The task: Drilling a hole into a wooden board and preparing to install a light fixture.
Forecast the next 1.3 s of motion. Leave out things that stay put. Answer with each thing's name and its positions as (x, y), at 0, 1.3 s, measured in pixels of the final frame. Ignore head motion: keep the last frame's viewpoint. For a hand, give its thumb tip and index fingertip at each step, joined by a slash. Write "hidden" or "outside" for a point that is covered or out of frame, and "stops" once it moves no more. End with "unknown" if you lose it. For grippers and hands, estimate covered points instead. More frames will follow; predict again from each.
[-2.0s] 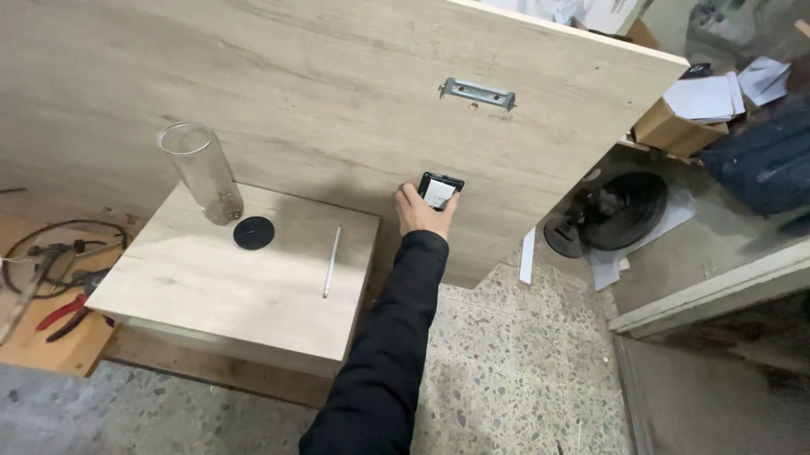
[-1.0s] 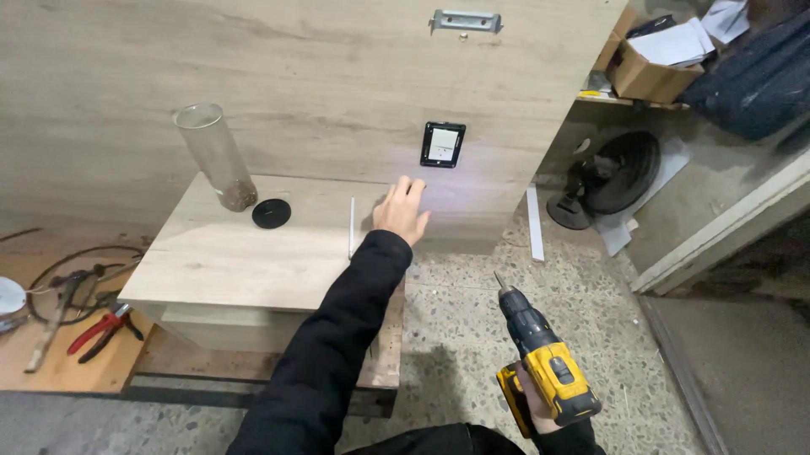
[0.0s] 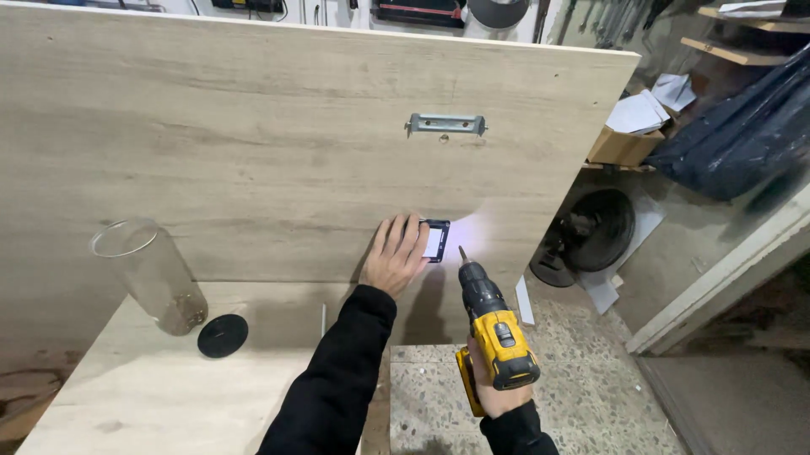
yellow and black cordless drill: (496, 332) (478, 303)
right hand: (470, 345)/(478, 337) (453, 312)/(462, 306)

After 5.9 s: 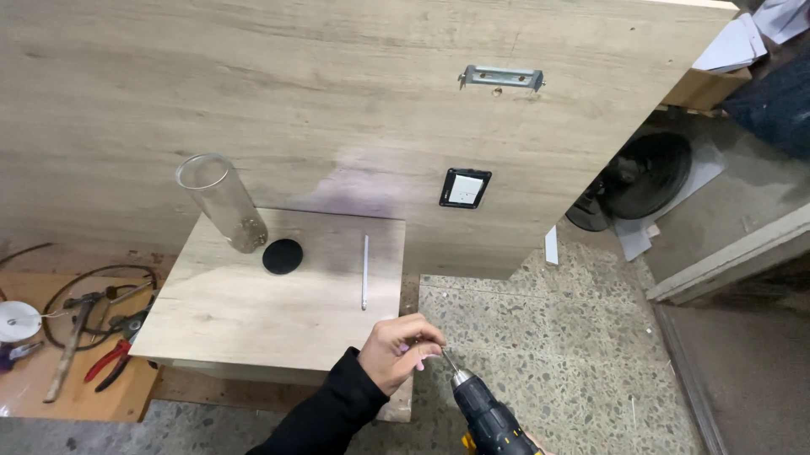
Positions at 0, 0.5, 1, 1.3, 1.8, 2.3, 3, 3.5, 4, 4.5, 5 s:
yellow and black cordless drill: hidden hidden (478, 366) (454, 278) (457, 263) stops
small screw: (444, 353) (434, 363) (453, 261) hidden hidden hidden hidden hidden hidden hidden hidden
left hand: (436, 349)/(441, 347) (429, 361)/(437, 358) (449, 248)/(456, 260) (444, 195)/(453, 204) (449, 185)/(459, 192) (449, 185)/(459, 192) (484, 22)/outside (491, 36)/outside stops

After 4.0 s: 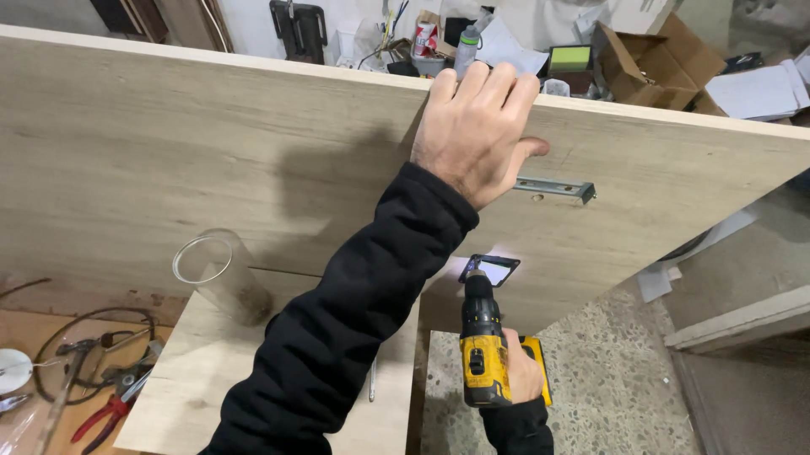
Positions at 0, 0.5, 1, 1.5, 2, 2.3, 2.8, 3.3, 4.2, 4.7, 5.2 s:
left hand: (544, 148)/(522, 96) (544, 148)/(522, 98) (545, 147)/(523, 100) (545, 149)/(524, 101) (546, 147)/(524, 99) (545, 148)/(524, 98) (532, 146)/(527, 90) (467, 301)/(483, 293) (474, 299)/(456, 278) (481, 306)/(466, 270) (476, 304)/(480, 275)

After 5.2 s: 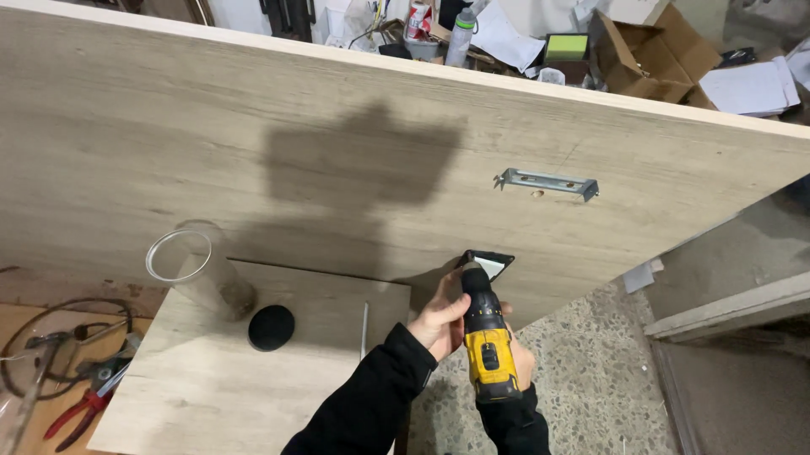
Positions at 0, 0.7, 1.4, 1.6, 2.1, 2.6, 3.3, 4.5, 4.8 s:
yellow and black cordless drill: (487, 344) (477, 344) (471, 344) (472, 346) (477, 346) (479, 343) (482, 344) (478, 343) (475, 343)
left hand: (468, 297)/(472, 267) (486, 295)/(447, 278) (489, 297)/(444, 275) (464, 294)/(461, 280) (493, 300)/(449, 274) (485, 292)/(464, 269) (465, 290)/(468, 267) (513, 113)/(465, 77) (511, 112)/(464, 76)
right hand: (478, 339)/(489, 321) (473, 354)/(492, 318) (481, 351)/(502, 302) (483, 351)/(499, 305) (482, 355)/(499, 303) (474, 355)/(497, 304) (476, 348)/(493, 308) (472, 348)/(483, 329) (477, 350)/(487, 329)

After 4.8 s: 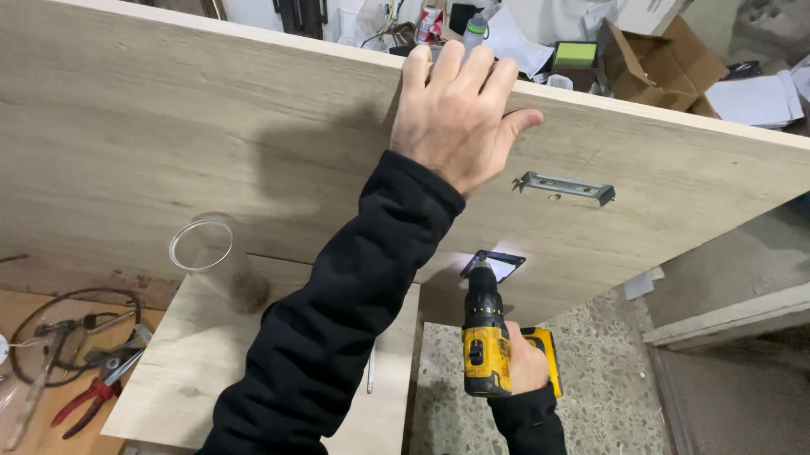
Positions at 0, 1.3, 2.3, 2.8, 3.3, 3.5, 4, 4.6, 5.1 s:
yellow and black cordless drill: (486, 341) (490, 345) hidden hidden outside (590, 431) (544, 383) (529, 350) (532, 350)
left hand: (543, 113)/(501, 75) (545, 121)/(505, 77) (530, 294)/(483, 275) (528, 289)/(482, 282) (529, 302)/(486, 285) (499, 304)/(482, 284) (512, 266)/(529, 232) (631, 131)/(586, 89) (633, 130)/(575, 105)
right hand: (488, 348)/(499, 328) (492, 368)/(506, 325) unknown

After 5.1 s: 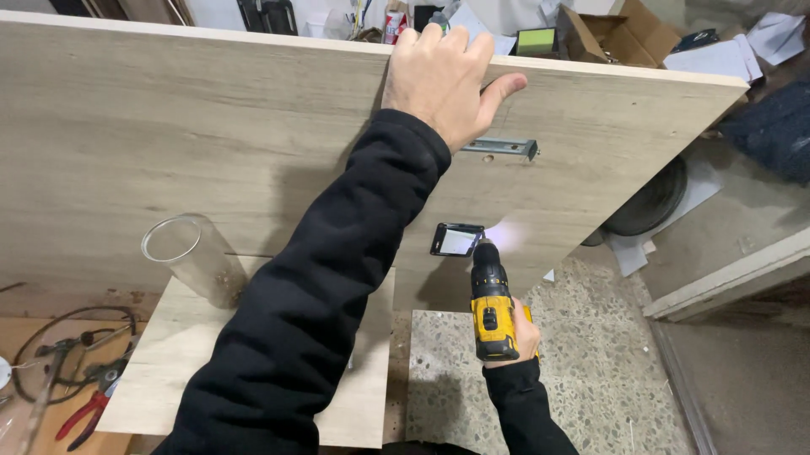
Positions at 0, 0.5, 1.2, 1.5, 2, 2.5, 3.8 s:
yellow and black cordless drill: (494, 311) (491, 311) (482, 307) (482, 306) (489, 308) (491, 307) (459, 339)
right hand: (486, 314)/(498, 294) (483, 312)/(497, 290) (477, 316)/(495, 296) (479, 316)/(496, 293) (485, 315)/(500, 295) (488, 311)/(500, 293) (460, 341)/(472, 315)

